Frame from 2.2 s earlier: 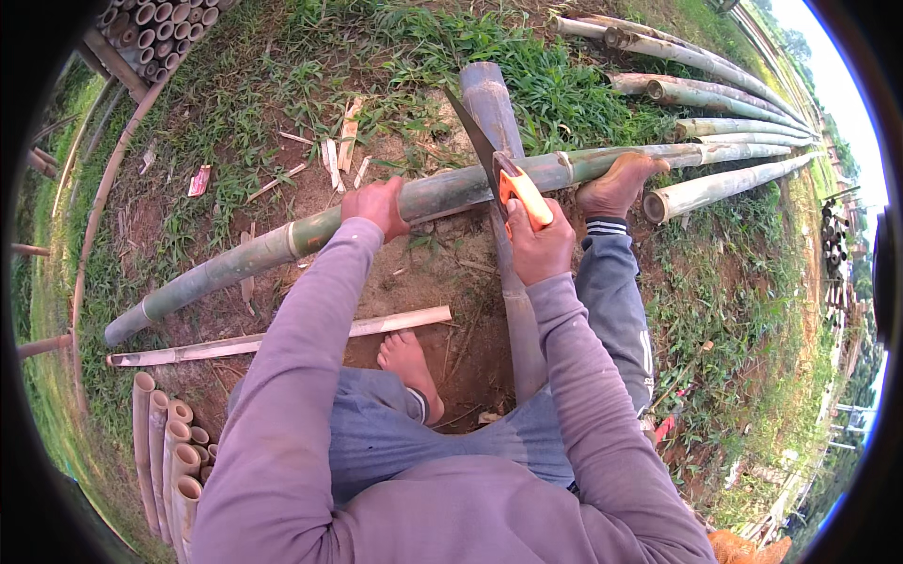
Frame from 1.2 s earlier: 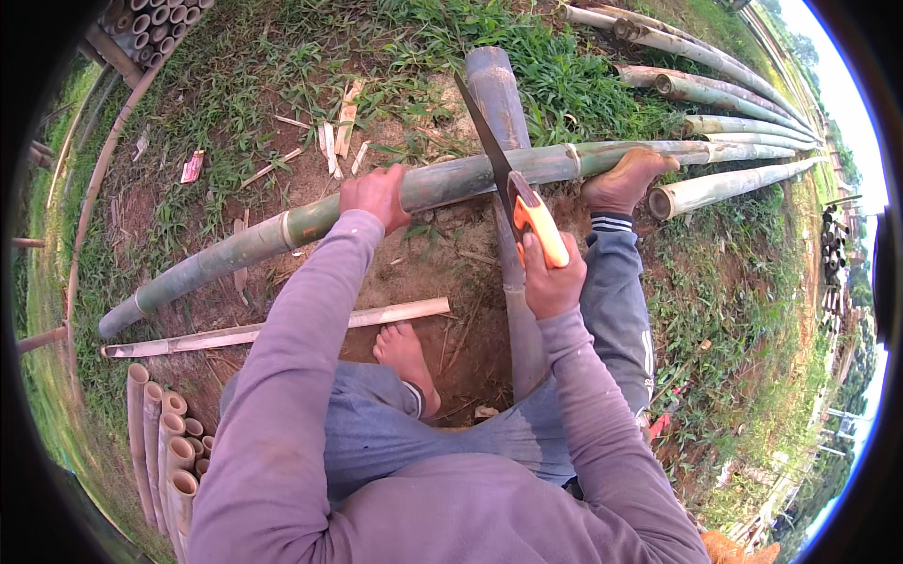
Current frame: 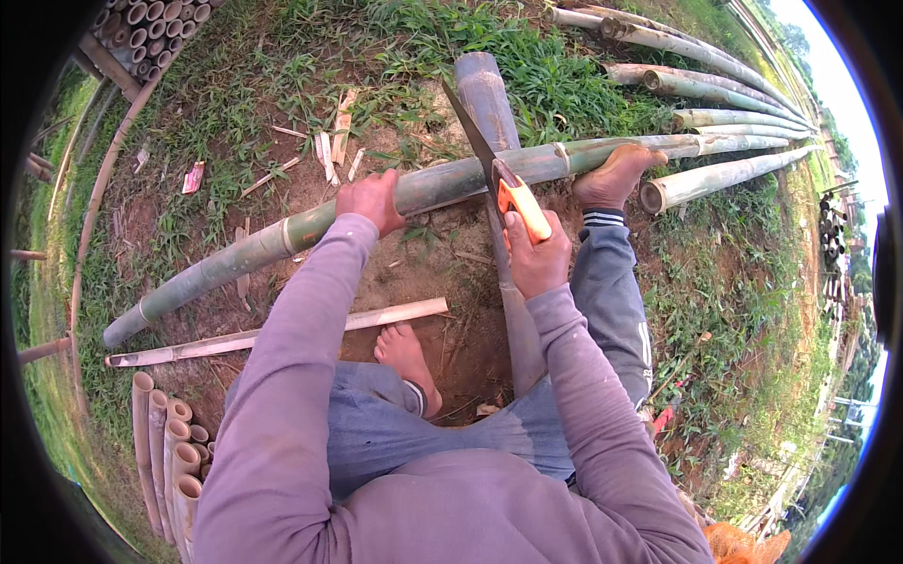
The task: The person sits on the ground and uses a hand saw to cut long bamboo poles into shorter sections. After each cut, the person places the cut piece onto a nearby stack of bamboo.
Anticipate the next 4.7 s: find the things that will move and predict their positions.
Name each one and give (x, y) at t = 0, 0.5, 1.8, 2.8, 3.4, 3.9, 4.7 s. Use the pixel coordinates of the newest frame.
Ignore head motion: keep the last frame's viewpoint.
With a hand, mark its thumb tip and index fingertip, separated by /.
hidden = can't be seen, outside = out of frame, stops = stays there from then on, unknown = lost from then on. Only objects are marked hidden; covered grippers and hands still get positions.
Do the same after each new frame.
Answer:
hand saw with orange handle: (499, 172) (493, 156) (534, 291) (527, 277) (532, 298) (529, 301) (486, 158)
right hand: (511, 223)/(523, 223) (504, 194)/(517, 201) (549, 369)/(559, 361) (541, 352)/(550, 344) (545, 370)/(554, 361) (542, 368)/(550, 358) (494, 190)/(509, 194)

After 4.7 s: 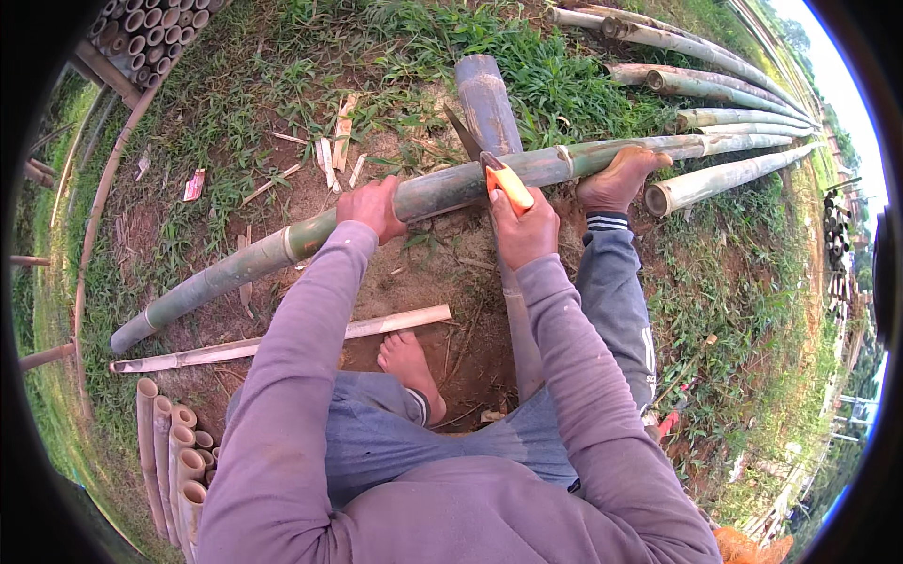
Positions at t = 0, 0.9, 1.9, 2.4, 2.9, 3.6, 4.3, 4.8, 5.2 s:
hand saw with orange handle: (487, 162) (518, 249) (542, 292) (529, 268) (511, 242) (520, 261) (495, 205) (498, 253) (428, 292)
green bamboo section: (291, 245) (294, 244) (309, 237) (303, 240) (293, 246) (296, 243) (291, 248) (290, 261) (223, 335)
long green bamboo pole: (618, 152) (621, 155) (638, 163) (628, 157) (619, 148) (623, 151) (613, 148) (636, 151) (636, 151)
left hand: (398, 226)/(389, 192) (404, 228)/(394, 193) (415, 227)/(407, 191) (410, 228)/(400, 194) (396, 229)/(390, 191) (400, 229)/(391, 188) (393, 227)/(382, 192) (396, 253)/(388, 213) (394, 331)/(390, 260)
right hand: (495, 195)/(511, 199) (532, 317)/(543, 313) (548, 363)/(560, 357) (536, 336)/(549, 329) (519, 298)/(531, 293) (529, 320)/(542, 320) (503, 255)/(516, 257) (504, 312)/(511, 309) (522, 264)/(512, 250)

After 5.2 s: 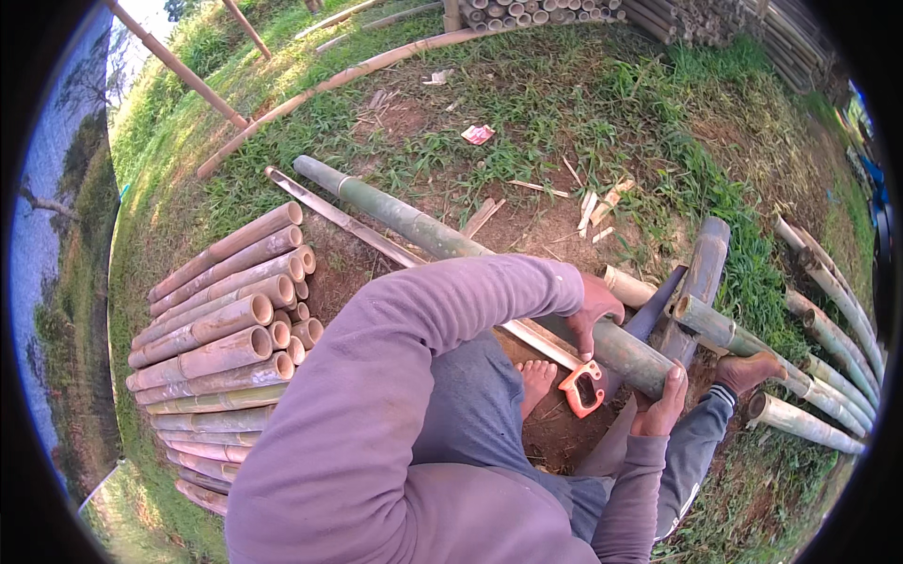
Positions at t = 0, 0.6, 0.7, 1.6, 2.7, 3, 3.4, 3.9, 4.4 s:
green bamboo section: (459, 248) (416, 229) (396, 225) (246, 458) (262, 468) hidden hidden hidden hidden
long green bamboo pole: (762, 352) (762, 352) (762, 352) (762, 352) (762, 352) (762, 352) (778, 366) (775, 370) (681, 334)
left hand: (585, 352)/(608, 308) (444, 228)/(446, 229) (409, 232)/(400, 235) (252, 431)/(242, 446) (354, 426)/(331, 404) (460, 263)/(458, 246) (672, 321)/(697, 282) (675, 333)/(705, 303) (337, 206)/(347, 169)
right hand: (679, 372)/(673, 362) (746, 333)/(723, 322) (744, 294)/(717, 289) (657, 307)/(659, 305) (574, 415)/(589, 407) (570, 419)/(586, 405) (641, 462)/(663, 460) (647, 458)/(663, 458) (752, 372)/(730, 366)

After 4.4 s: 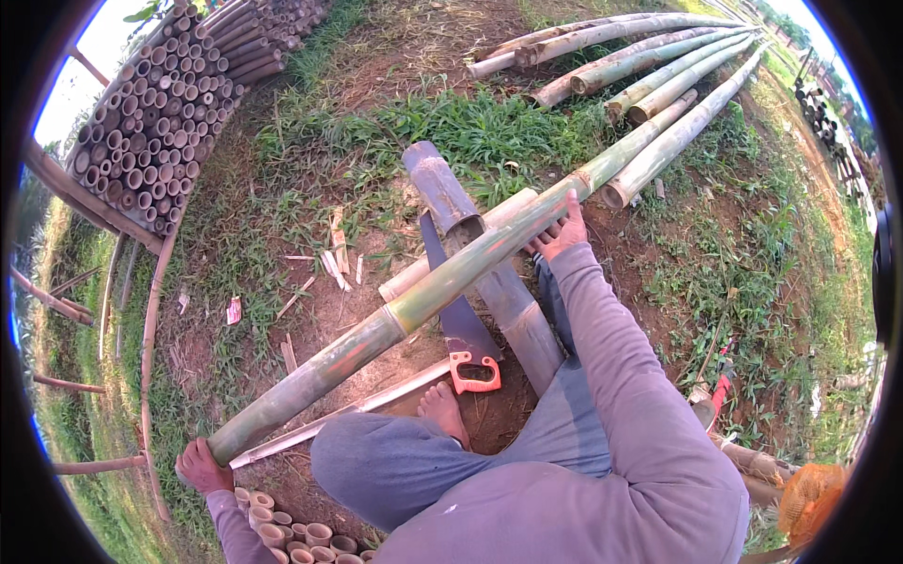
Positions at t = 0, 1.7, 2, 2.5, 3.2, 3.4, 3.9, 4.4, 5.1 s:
long green bamboo pole: (473, 261) (376, 285) stops
pale split bamboo strip: (353, 410) (321, 407) (264, 382) (251, 376) (257, 374) (254, 376) (271, 364) (312, 340) (297, 347)
left hand: (223, 459)/(198, 437) (373, 396)/(364, 375) (387, 350)/(380, 339) (336, 355)/(319, 344) (313, 362)/(299, 354) (308, 362)/(294, 352) (304, 359)/(288, 341) (360, 327)/(343, 310) (360, 312)/(346, 312)
right hand: (565, 197)/(551, 211) (434, 367)/(414, 341) (459, 317)/(445, 299) (389, 327)/(372, 308) (353, 336)/(341, 318) (346, 338)/(335, 320) (343, 330)/(336, 314) (401, 295)/(389, 279) (488, 406)/(486, 386)

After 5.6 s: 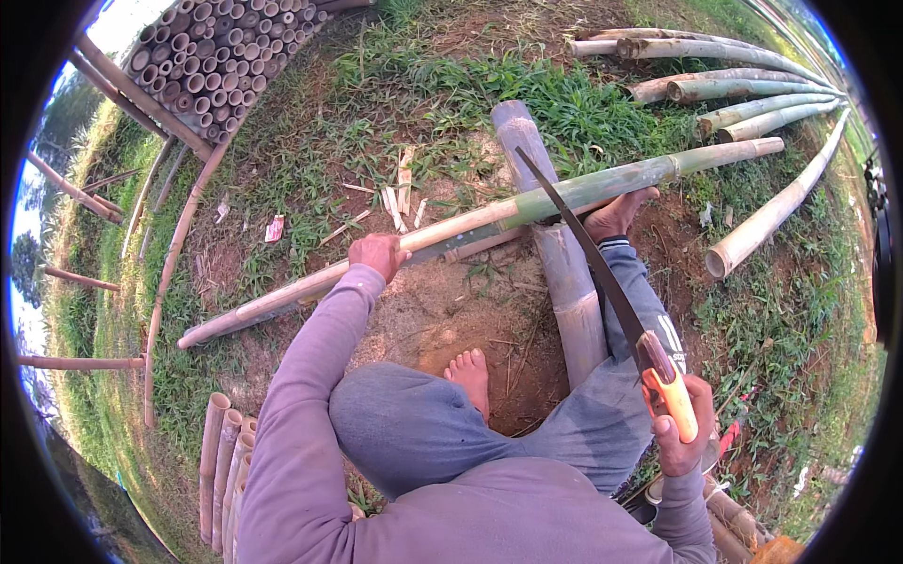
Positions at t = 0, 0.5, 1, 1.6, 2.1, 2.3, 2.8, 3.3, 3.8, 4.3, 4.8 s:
hand saw with orange handle: (625, 313) (549, 269) (542, 273) (520, 245) (523, 284) (484, 210) (486, 220) (501, 228) (514, 248) (535, 263) (529, 285)
pale split bamboo strip: (346, 269) (349, 267) (352, 266) (364, 363) stops
left hand: (409, 255)/(395, 248) (404, 259)/(391, 247) (406, 259)/(392, 250) (383, 293)/(368, 247) (370, 287)/(361, 259) (372, 287)/(362, 258) (373, 294)/(365, 265) stops
right hand: (657, 411)/(670, 377) (561, 340)/(579, 309) (564, 337)/(579, 311) (548, 295)/(564, 272) (566, 344)/(580, 317) (541, 251)/(555, 226) (542, 255)/(554, 233) (556, 274)/(566, 252) (560, 297)/(571, 277) (569, 330)/(582, 307) (575, 349)/(587, 322)

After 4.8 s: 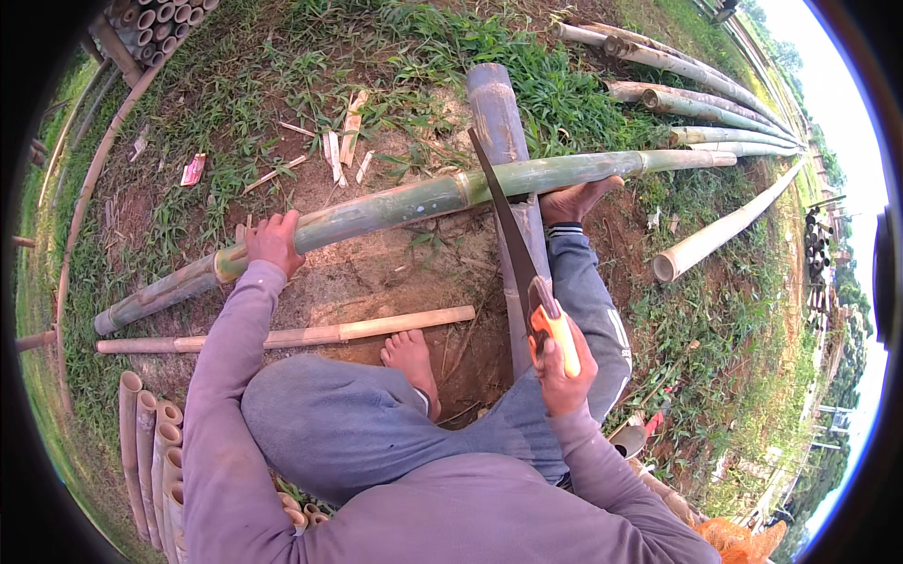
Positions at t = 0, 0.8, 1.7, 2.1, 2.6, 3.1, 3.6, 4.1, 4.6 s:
hand saw with orange handle: (526, 271) (509, 199) (514, 240) (542, 301) (536, 294) (522, 265) (513, 245) (504, 220) (507, 223)
right hand: (547, 336)/(558, 308) (521, 242)/(534, 242) (543, 299)/(545, 301) (567, 381)/(569, 377) (561, 371)/(565, 364) (543, 337)/(551, 331) (533, 315)/(540, 310) (522, 281)/(530, 280) (521, 286)/(527, 285)

